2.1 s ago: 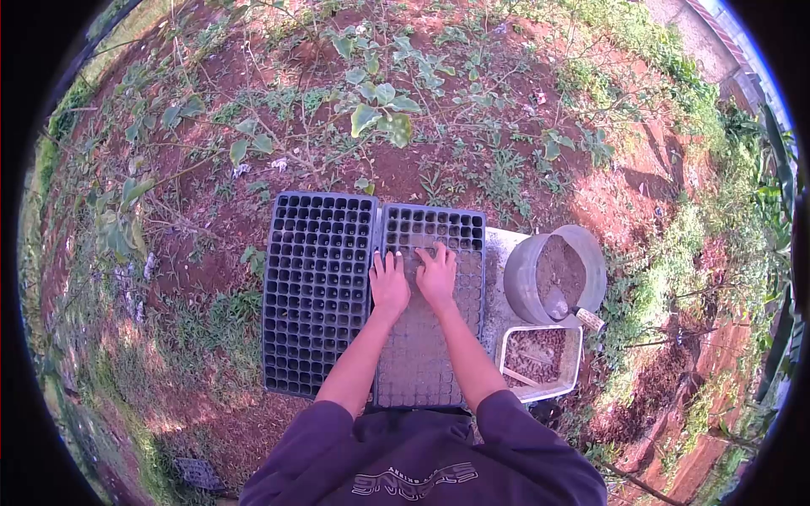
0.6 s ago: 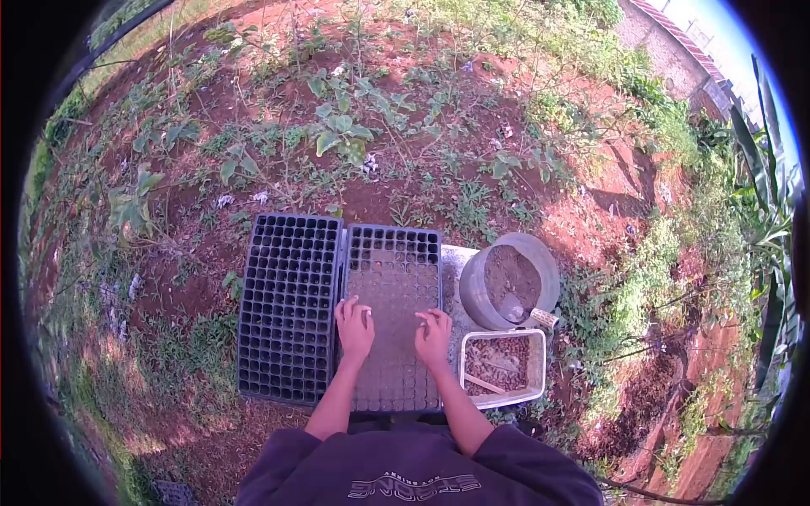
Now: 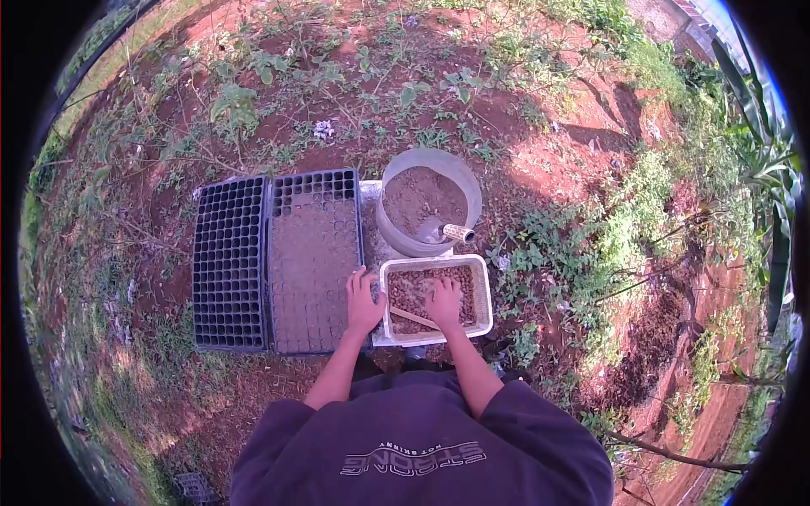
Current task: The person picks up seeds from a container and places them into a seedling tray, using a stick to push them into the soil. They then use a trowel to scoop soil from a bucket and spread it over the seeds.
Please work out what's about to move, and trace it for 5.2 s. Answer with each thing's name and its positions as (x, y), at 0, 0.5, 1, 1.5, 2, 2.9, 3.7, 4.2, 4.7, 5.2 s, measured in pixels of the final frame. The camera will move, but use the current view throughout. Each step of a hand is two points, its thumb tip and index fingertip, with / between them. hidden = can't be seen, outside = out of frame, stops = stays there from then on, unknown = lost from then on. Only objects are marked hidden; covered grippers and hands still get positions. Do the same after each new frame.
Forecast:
short thin stick: hidden hidden (404, 295) (355, 286) (309, 259) (301, 217) (308, 208) (310, 205) (312, 209) (332, 253)
left hand: (381, 293)/(375, 279) (403, 314)/(404, 298) (392, 302)/(391, 295) (345, 291)/(343, 286) (297, 264)/(298, 261) (284, 230)/(284, 216) unknown
right hand: (429, 291)/(428, 280) (439, 309)/(436, 300) (412, 302)/(409, 295) (366, 288)/(364, 281) (319, 262)/(318, 256) (317, 222)/(309, 215) (323, 212)/(317, 206) (320, 214)/(317, 209) (322, 222)/(321, 214) (351, 258)/(350, 251)

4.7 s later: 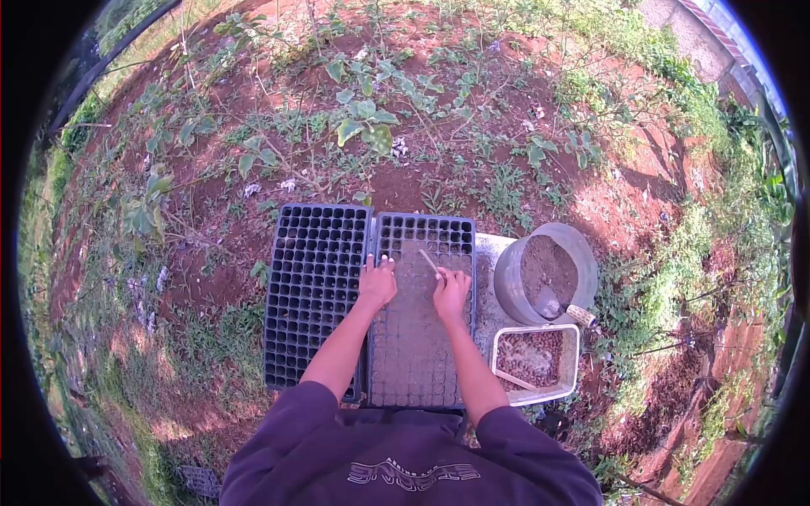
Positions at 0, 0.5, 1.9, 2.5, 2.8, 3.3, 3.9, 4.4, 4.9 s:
metal hand trowel with patterned handle: (562, 309) (562, 309) (562, 309) (561, 303) (582, 290) (576, 262) (564, 291) (574, 284) (567, 291)
short thin stick: (429, 262) (456, 317) hidden hidden hidden hidden hidden hidden hidden
left hand: (391, 277)/(390, 261) (436, 319)/(436, 311) (511, 329)/(507, 310) (536, 270)/(533, 243) stops
right hand: (439, 278)/(439, 269) (473, 324)/(473, 317) (570, 343)/(580, 335) (570, 303)/(578, 301) (593, 291)/(597, 285) (581, 264)/(586, 258) (569, 294)/(575, 290) (587, 290)/(587, 287) (582, 301)/(581, 299)

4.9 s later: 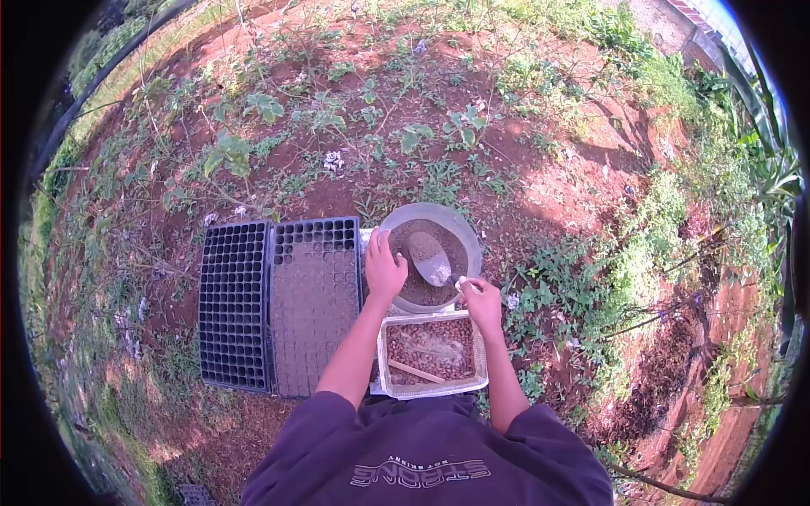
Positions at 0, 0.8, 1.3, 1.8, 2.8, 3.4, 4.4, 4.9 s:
metal hand trowel with patterned handle: (445, 273) (440, 298) (333, 294) (321, 291) (341, 270) (336, 259) (346, 270) (349, 273)
left hand: (399, 256)/(387, 231) (349, 312)/(345, 300) (277, 313)/(276, 305) (276, 303)/(276, 294) (307, 282)/(302, 264) (304, 283)/(302, 264) unknown
right hand: (461, 282)/(466, 280) (454, 314)/(459, 305) (347, 304)/(355, 297) (330, 301)/(338, 299) (347, 273)/(352, 271) (340, 246)/(353, 255) (342, 291)/(349, 278) (346, 291)/(354, 279)

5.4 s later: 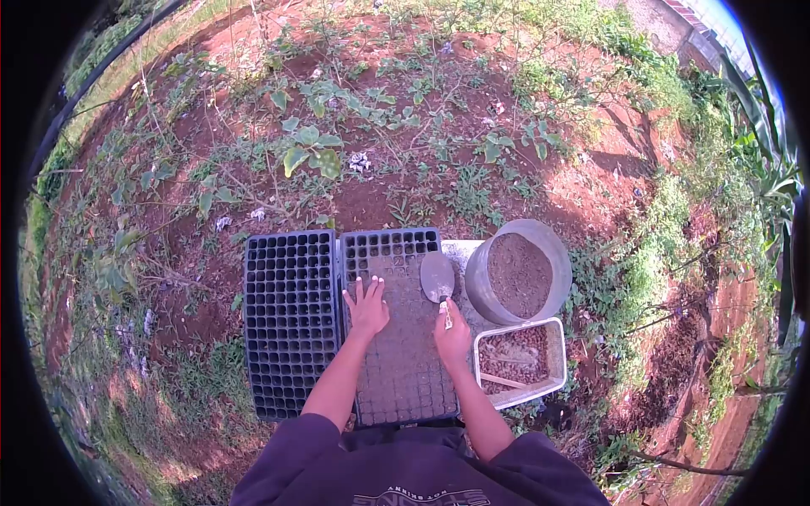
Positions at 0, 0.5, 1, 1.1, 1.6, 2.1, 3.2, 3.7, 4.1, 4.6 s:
metal hand trowel with patterned handle: (442, 295) (450, 288) (556, 293) (558, 297) (541, 279) (546, 274) (551, 279) (536, 283) (542, 286) (528, 280)
left hand: (381, 305)/(378, 280) (386, 301)/(386, 291) (496, 286)/(486, 264) (503, 285)/(486, 259) (494, 288)/(475, 261) (493, 287)/(476, 261) (490, 288)/(477, 259) (489, 287)/(476, 259) (492, 287)/(477, 259) (460, 291)/(440, 274)
right hand: (441, 313)/(447, 300) (464, 313)/(467, 300) (565, 303)/(567, 295) (566, 301)/(567, 294) (546, 279)/(545, 274) (551, 273)/(550, 271) (561, 279)/(560, 277) (551, 282)/(548, 279) (557, 293)/(555, 286) (549, 291)/(545, 283)

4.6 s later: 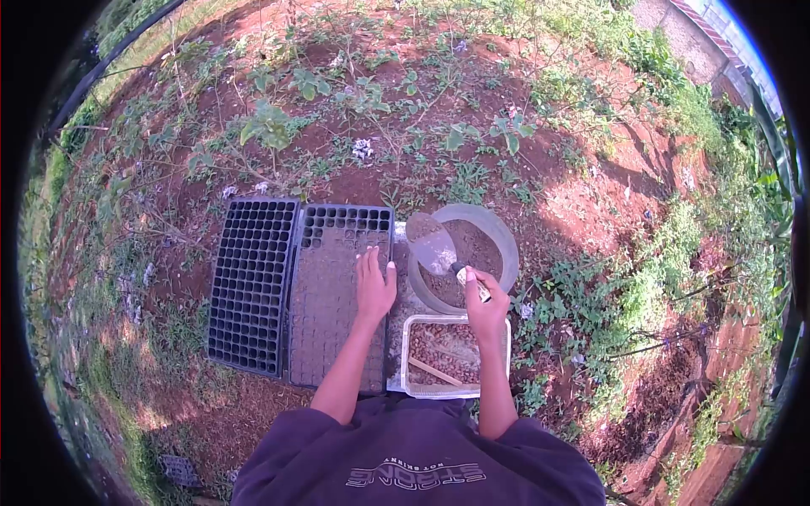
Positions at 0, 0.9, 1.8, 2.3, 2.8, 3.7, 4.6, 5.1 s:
metal hand trowel with patterned handle: (449, 262) (390, 272) (387, 267) (388, 265) (387, 259) (392, 277) (390, 275) (367, 273)
left hand: (391, 267)/(375, 248) (341, 272)/(335, 253) stops
right hand: (471, 277)/(471, 269) (391, 276)/(396, 273) (388, 269)/(393, 268) (387, 265)/(393, 265) (380, 262)/(388, 260) (385, 290)/(392, 277) (378, 291)/(385, 281) (365, 291)/(373, 280)

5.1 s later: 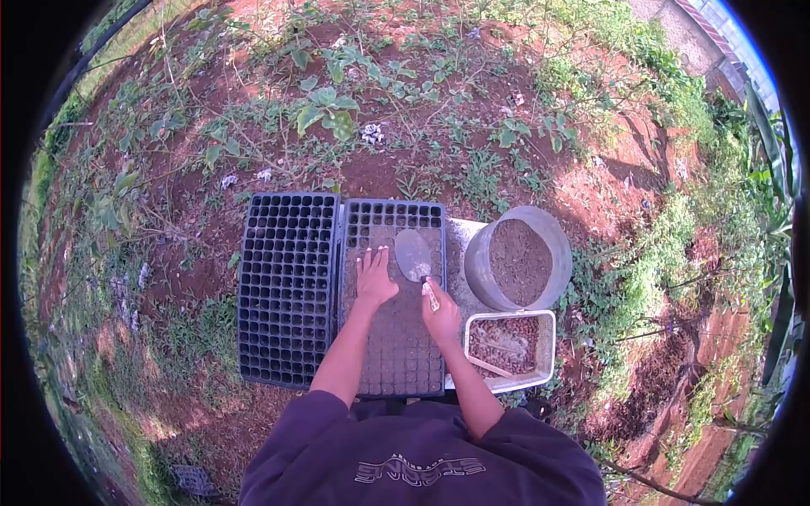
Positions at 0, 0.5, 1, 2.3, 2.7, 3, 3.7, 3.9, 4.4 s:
metal hand trowel with patterned handle: (421, 273) (472, 267) (561, 280) (546, 264) (541, 282) (526, 274) stops
left hand: (389, 279)/(383, 246) (404, 255)/(399, 252) (501, 267)/(487, 238) (492, 268)/(479, 239) (492, 269)/(480, 240) (493, 269)/(479, 242) (470, 345)/(465, 322) (466, 363)/(464, 341) (467, 368)/(465, 344)
right hand: (429, 294)/(435, 281) (496, 274)/(499, 269) (580, 272)/(588, 274) (574, 281)/(573, 281) (560, 291)/(566, 289) (539, 289)/(550, 282) (520, 333)/(524, 325) (502, 352)/(505, 341) (511, 364)/(508, 354)

